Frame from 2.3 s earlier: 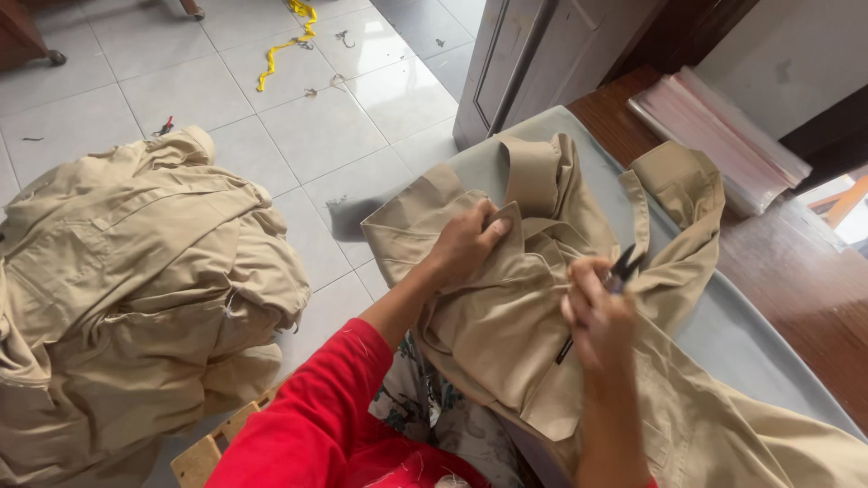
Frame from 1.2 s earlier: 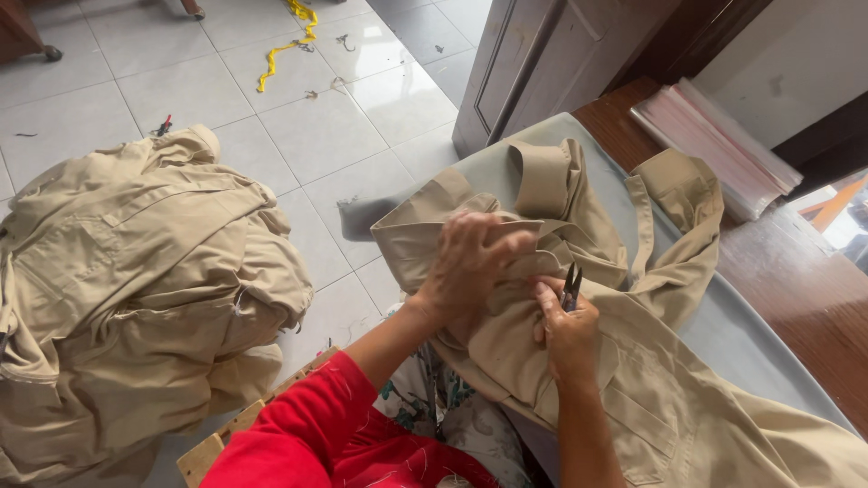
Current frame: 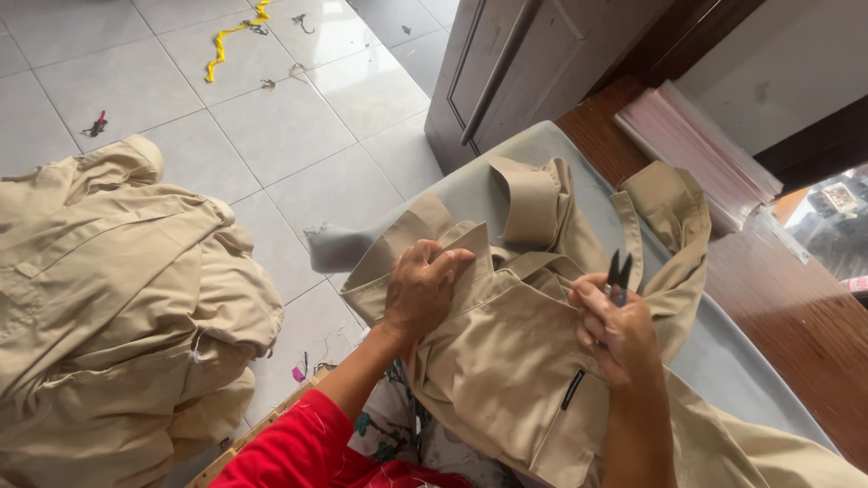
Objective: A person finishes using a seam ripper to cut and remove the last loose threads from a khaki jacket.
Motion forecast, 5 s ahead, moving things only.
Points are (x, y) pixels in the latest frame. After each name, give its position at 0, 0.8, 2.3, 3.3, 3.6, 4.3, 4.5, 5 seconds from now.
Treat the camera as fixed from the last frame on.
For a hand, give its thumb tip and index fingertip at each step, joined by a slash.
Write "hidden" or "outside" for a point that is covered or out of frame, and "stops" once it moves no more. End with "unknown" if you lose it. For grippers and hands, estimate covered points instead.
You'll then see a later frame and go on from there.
khaki jacket: (597, 373) (605, 402) (644, 411) (645, 404) (643, 403) (652, 424) (646, 425) (643, 429)
black thread snips: (618, 278) outside (658, 401) (587, 385) (594, 386) (598, 448) (627, 483) (596, 449)
left hand: (453, 274)/(468, 265) (456, 262)/(460, 235) (582, 396)/(589, 370) (583, 373)/(571, 371) (584, 372)/(571, 370) (588, 446)/(579, 444) stops
right hand: (580, 291)/(575, 290) outside (628, 389)/(618, 386) (591, 414)/(592, 388) (597, 415)/(597, 390) (590, 457)/(585, 460) outside (583, 455)/(581, 450)

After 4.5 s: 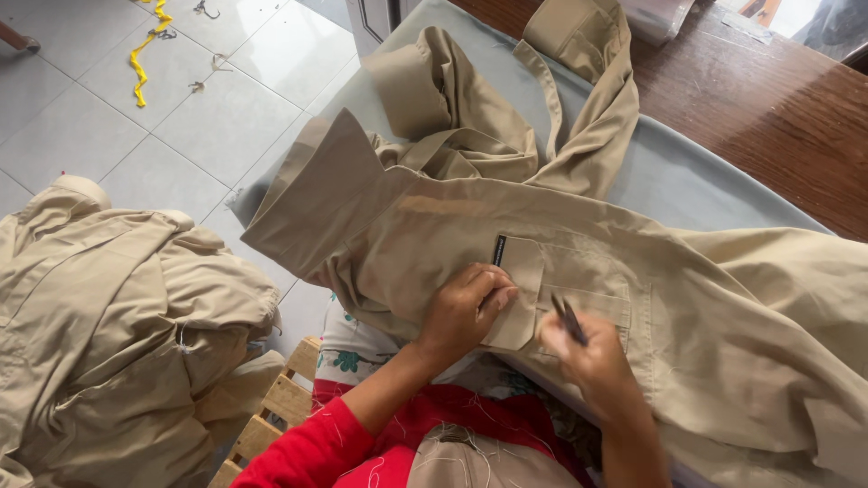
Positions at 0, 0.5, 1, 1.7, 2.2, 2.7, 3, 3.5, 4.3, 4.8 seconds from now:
khaki jacket: (570, 258) (569, 264) (579, 274) (580, 270) (555, 259) (562, 280) (570, 264) (554, 241) (554, 268) (575, 268)
black thread snips: (570, 320) (551, 303) (679, 393) (784, 272) (814, 367) outside outside outside outside outside
left hand: (512, 297)/(507, 300) (514, 296)/(509, 297) (508, 296)/(501, 301) (405, 204)/(387, 169) (295, 196)/(285, 203) (287, 293)/(302, 270) (384, 264)/(375, 205) (420, 231)/(382, 192) (429, 222)/(390, 151) (401, 175)/(380, 152)
right hand: (548, 341)/(551, 366) (537, 313)/(538, 309) (647, 387)/(637, 373) (753, 287)/(747, 267) (783, 383)/(783, 370) outside outside (650, 101)/(659, 106) outside outside

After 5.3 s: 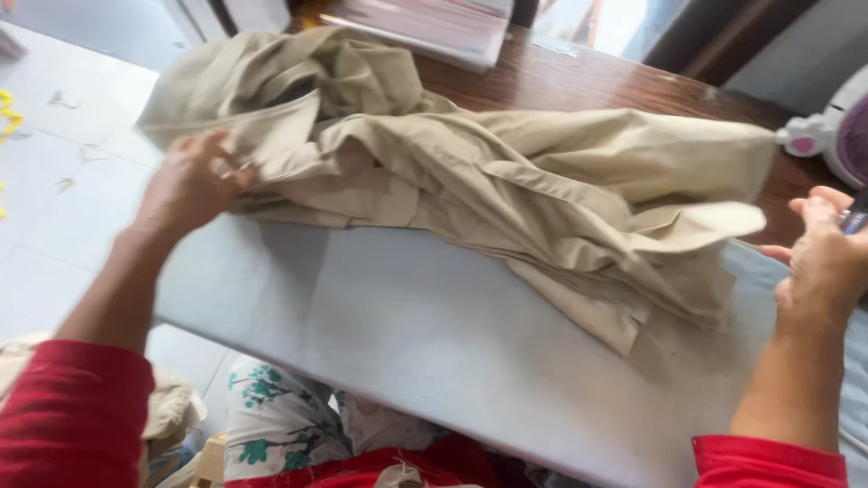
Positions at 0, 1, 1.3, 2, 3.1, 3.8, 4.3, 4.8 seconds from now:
khaki jacket: (454, 176) (455, 155) (453, 176) (442, 165) (451, 184) (432, 205) (429, 205) (440, 212)
black thread snips: (856, 213) (531, 203) (533, 226) (540, 298) (444, 272) (436, 375) (532, 351) (476, 387)
left hand: (258, 184)/(234, 136) (374, 281)/(356, 245) (376, 285)/(356, 250) (375, 288)/(357, 253) (414, 360)/(402, 344) (355, 314)/(396, 345) (384, 334)/(393, 370) (404, 355)/(442, 362)
right hand: (807, 204)/(807, 198) (529, 209)/(535, 200) (525, 321)/(512, 326) (532, 309)/(525, 297) (418, 285)/(415, 267) (412, 369)/(406, 359) (497, 355)/(517, 330) (449, 385)/(445, 377)

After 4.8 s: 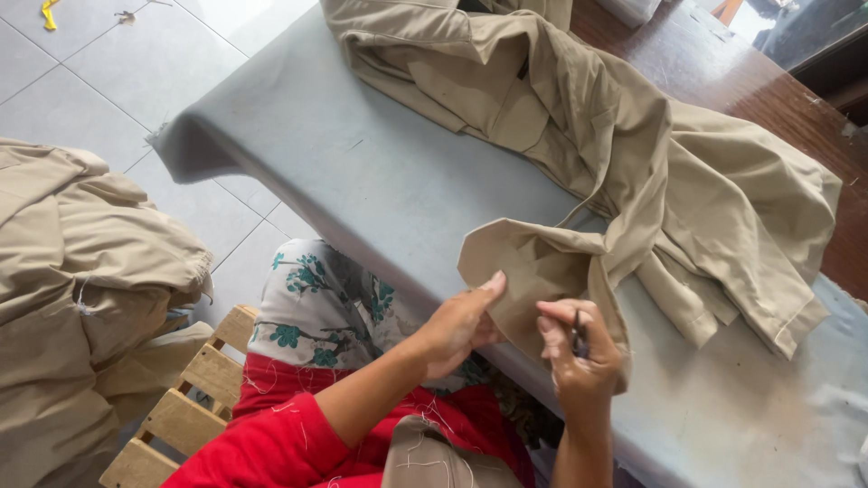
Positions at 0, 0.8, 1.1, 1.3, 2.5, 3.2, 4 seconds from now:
khaki jacket: (604, 149) (578, 124) (557, 120) (548, 102) (559, 135) (584, 133) (655, 158)
black thread snips: (578, 336) (632, 352) (614, 316) (604, 308) (561, 393) hidden hidden
left hand: (504, 284)/(532, 305) (510, 283)/(534, 303) (483, 247)/(523, 261) (453, 225)/(485, 238) (468, 276)/(491, 286) (435, 235)/(457, 237) (507, 183)/(524, 149)
right hand: (546, 327)/(545, 317) (608, 351)/(634, 327) (581, 319)/(598, 314) (568, 299)/(574, 299) (525, 385)/(525, 382) (502, 374)/(480, 372) outside/(856, 361)

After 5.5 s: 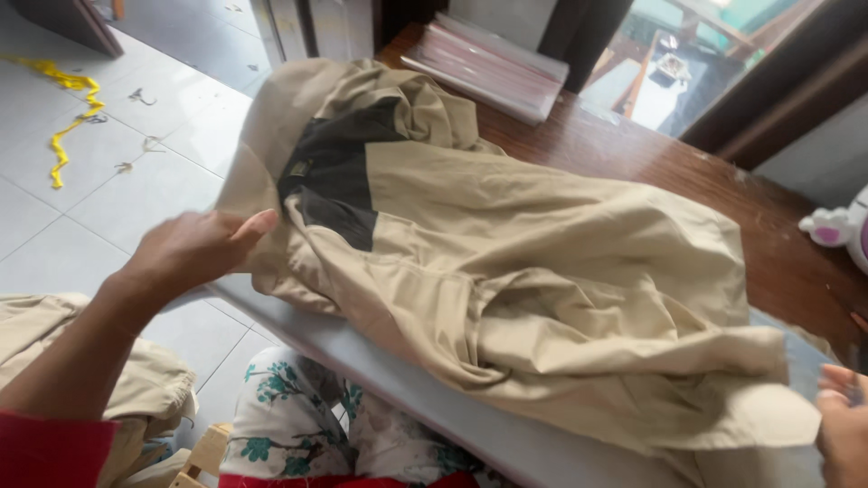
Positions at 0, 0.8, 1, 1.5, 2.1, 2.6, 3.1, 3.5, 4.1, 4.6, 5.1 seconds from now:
khaki jacket: (495, 264) (488, 259) (484, 260) (472, 259) (472, 233) (459, 276) (434, 279) (423, 278) (445, 258) (487, 258) (498, 263)
black thread snips: hidden (568, 270) (579, 287) (633, 316) (733, 369) (740, 477) (394, 354) (373, 366) (660, 428) (860, 471) outside
left hand: (274, 218)/(256, 263) (486, 357)/(475, 302) (449, 337)/(450, 314) (434, 295)/(451, 283) (379, 265)/(363, 280) (326, 369)/(335, 353) (368, 319)/(375, 305) (375, 321)/(377, 306) (371, 326)/(375, 311) (371, 341)/(383, 315) (309, 276)/(299, 289)
right hand: (817, 389)/(813, 367) (565, 297)/(552, 280) (584, 315)/(567, 295) (686, 261)/(689, 261) (737, 358)/(746, 336) (716, 474)/(729, 431) (408, 356)/(403, 352) (401, 374)/(406, 374) (566, 417)/(561, 372) outside (677, 477)/(672, 465)

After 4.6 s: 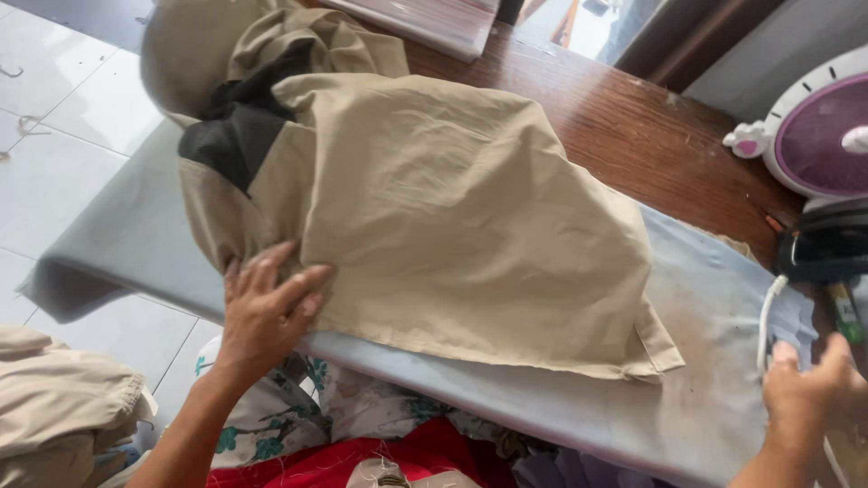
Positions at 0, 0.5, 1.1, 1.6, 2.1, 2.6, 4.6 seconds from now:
khaki jacket: (427, 203) (431, 207) (391, 260) (330, 245) (412, 152) (478, 78) (489, 125)
black thread snips: (774, 350) (797, 375) hidden hidden hidden hidden hidden
left hand: (318, 307)/(326, 279) (237, 249)/(228, 265) (90, 424)/(115, 428) outside unknown
right hand: (785, 354)/(823, 346) (627, 384)/(622, 375) (599, 312)/(611, 294) (615, 244)/(604, 235) unknown

